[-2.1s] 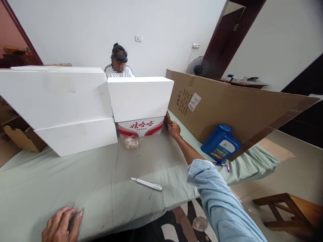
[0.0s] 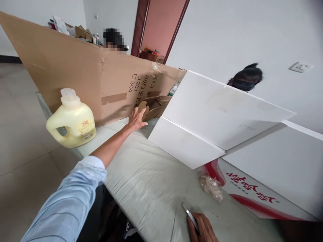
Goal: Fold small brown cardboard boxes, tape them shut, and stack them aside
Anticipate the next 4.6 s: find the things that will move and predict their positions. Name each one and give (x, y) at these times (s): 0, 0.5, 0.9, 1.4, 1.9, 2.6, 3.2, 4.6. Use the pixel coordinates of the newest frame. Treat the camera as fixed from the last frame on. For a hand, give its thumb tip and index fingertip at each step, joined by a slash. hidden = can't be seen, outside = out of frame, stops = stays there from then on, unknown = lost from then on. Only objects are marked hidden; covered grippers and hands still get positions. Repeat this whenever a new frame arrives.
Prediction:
small brown cardboard box: (153, 108) (153, 107) (153, 112) (143, 132) (172, 226) outside outside outside
white utility knife: (191, 217) (191, 217) (191, 217) (191, 217) (191, 217) (191, 217) (213, 225) outside
strip of clear tape: hidden hidden hidden hidden hidden (171, 235) (175, 234) (177, 231)
left hand: (147, 125)/(145, 110) (148, 118)/(148, 107) (149, 115)/(148, 110) (130, 137)/(125, 129) (125, 181)/(121, 169) outside/(140, 191) outside/(127, 221) (140, 240)/(137, 237)

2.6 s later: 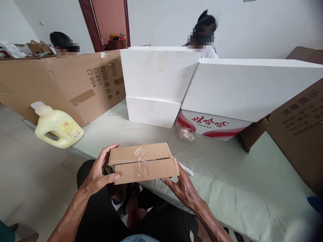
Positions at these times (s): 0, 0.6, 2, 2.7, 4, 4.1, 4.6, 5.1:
small brown cardboard box: (143, 163) (137, 160) (129, 160) (136, 160) (147, 163) (145, 166) (147, 168) (146, 168)
white utility knife: (186, 169) (184, 154) (141, 160) (147, 158) (217, 200) stops
left hand: (119, 170)/(116, 146) (120, 166)/(108, 162) (119, 167)/(115, 166) (121, 166)/(118, 167) (125, 158)/(120, 165) (130, 155)/(126, 160) (141, 145)/(142, 147) (142, 142)/(137, 148)
right hand: (163, 175)/(164, 158) (187, 158)/(186, 161) (154, 159)/(162, 167) (161, 155)/(174, 165) (165, 170)/(164, 152) (156, 168)/(155, 152) (151, 161)/(153, 142) (151, 160)/(152, 146)

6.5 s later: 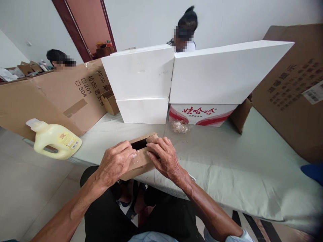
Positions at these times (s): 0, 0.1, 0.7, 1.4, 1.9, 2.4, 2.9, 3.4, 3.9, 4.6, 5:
small brown cardboard box: (138, 157) (139, 157) (137, 158) (134, 159) (131, 155) (130, 156) (133, 156) stops
strip of clear tape: (135, 157) (136, 157) (137, 159) (137, 165) (137, 169) (114, 149) (135, 148) (154, 160) hidden hidden hidden
left hand: (133, 151)/(136, 157) (133, 150)/(135, 157) (132, 154)/(134, 162) (136, 169)/(137, 179) (131, 169)/(130, 179) (94, 144)/(97, 150) (132, 143)/(131, 150) (149, 153)/(154, 151) (157, 160)/(171, 150) (104, 158)/(105, 154) (109, 158)/(115, 148)
right hand: (149, 150)/(146, 147) (149, 150)/(146, 147) (148, 150)/(146, 148) (147, 145)/(145, 146) (145, 140)/(145, 144) (144, 140)/(144, 143) (141, 160)/(139, 154) (156, 153)/(150, 160) (163, 158)/(158, 159) (177, 122)/(176, 125) (175, 125)/(178, 124)

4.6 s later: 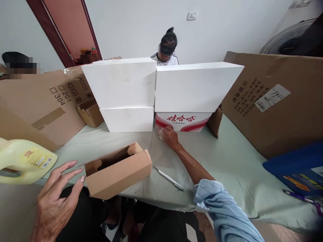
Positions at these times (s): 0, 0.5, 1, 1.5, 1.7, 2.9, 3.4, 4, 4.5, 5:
small brown cardboard box: (118, 171) (118, 173) (118, 173) (112, 178) stops
wad of crumpled clear tape: (163, 133) (162, 134) (161, 133) (169, 135) (176, 168) hidden hidden hidden hidden hidden
left hand: (82, 177)/(83, 172) (88, 176)/(96, 163) (88, 176)/(95, 166) (116, 214)/(123, 205) (176, 190)/(171, 163) unknown
right hand: (162, 129)/(162, 132) (161, 132)/(163, 131) (160, 135)/(162, 131) (171, 136)/(168, 134) (177, 163)/(174, 160) outside outside/(185, 221) outside/(174, 211) outside/(160, 219) outside

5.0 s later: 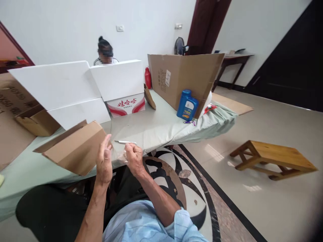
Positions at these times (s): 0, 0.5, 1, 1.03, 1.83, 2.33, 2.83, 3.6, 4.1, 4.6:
wad of crumpled clear tape: (124, 156) (120, 159) (120, 156) (120, 156) (119, 153) (106, 157) (87, 162) (115, 157) (107, 155) (95, 164)
left hand: (110, 150)/(111, 134) (119, 148)/(121, 148) (118, 145)/(118, 141) (119, 144)/(117, 139) (101, 152)/(107, 143) (112, 148)/(116, 147) (75, 143)/(90, 158) (87, 145)/(92, 135) (103, 146)/(112, 145) (80, 145)/(98, 159)
right hand: (125, 141)/(129, 154) (135, 139)/(121, 135) (119, 140)/(110, 150) (118, 141)/(111, 151) (118, 132)/(123, 146) (118, 138)/(107, 143) (118, 138)/(105, 142) (112, 141)/(113, 153) (122, 141)/(108, 142) (120, 141)/(110, 140)

